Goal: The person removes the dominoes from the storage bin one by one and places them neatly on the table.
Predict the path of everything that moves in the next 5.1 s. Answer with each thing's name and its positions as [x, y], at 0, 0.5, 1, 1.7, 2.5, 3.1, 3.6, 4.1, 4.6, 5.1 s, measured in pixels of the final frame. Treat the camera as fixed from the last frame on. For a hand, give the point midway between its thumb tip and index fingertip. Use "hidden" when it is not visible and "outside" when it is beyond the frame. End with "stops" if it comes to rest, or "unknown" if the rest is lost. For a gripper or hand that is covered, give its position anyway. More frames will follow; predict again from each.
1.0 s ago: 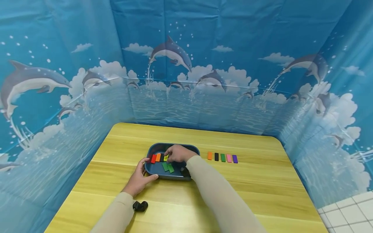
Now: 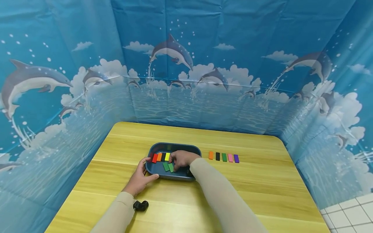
green domino: [171, 168] [171, 166] [172, 158] [208, 151] [211, 168] stops
right hand: [177, 167] [177, 167] [179, 157] [214, 151] [217, 169] [218, 168] [201, 146] [181, 143] [175, 154] [175, 158]

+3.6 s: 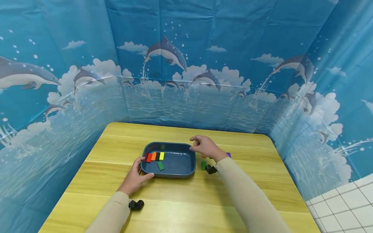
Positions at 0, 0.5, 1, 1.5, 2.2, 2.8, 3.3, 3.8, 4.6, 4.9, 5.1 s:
yellow domino: [162, 156] [162, 156] [162, 156] [164, 157] [164, 157] [164, 158] [173, 148] [211, 159] [212, 167] stops
right hand: [195, 145] [176, 142] [170, 153] [169, 158] [169, 158] [169, 158] [179, 148] [217, 159] [218, 167] stops

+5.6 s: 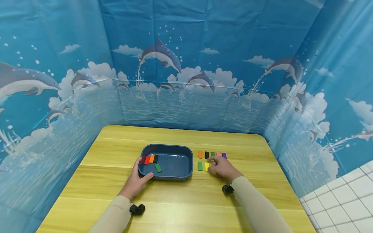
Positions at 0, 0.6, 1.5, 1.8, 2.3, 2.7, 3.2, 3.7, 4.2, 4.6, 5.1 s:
right hand: [213, 163] [182, 145] [162, 153] [162, 158] stops

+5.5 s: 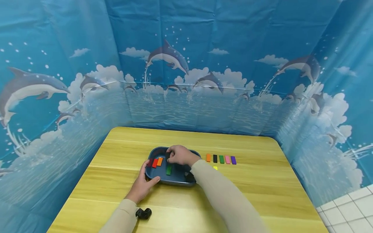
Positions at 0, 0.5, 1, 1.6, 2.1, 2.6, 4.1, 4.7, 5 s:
black domino: [168, 157] [214, 157] [223, 171] stops
right hand: [173, 157] [219, 156] [229, 172] [229, 173] [229, 172] [224, 161] [174, 161] [175, 169] [175, 168]

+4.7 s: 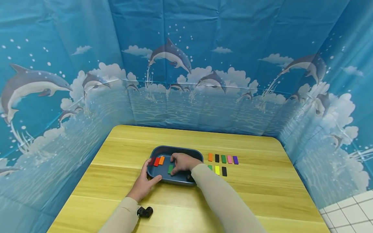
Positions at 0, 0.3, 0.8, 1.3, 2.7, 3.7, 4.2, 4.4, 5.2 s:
green domino: [171, 169] [170, 167] [170, 165] [196, 150] [232, 171] stops
right hand: [176, 168] [176, 168] [176, 166] [202, 151] [238, 172] [238, 167] [208, 146] [193, 143] [170, 153]

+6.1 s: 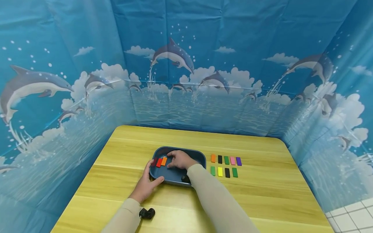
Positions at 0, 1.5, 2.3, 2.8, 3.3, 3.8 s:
orange domino: [164, 161] [165, 161] [214, 152] [244, 171] [243, 173] [242, 173]
right hand: [172, 161] [171, 162] [221, 153] [253, 171] [250, 173] [250, 173]

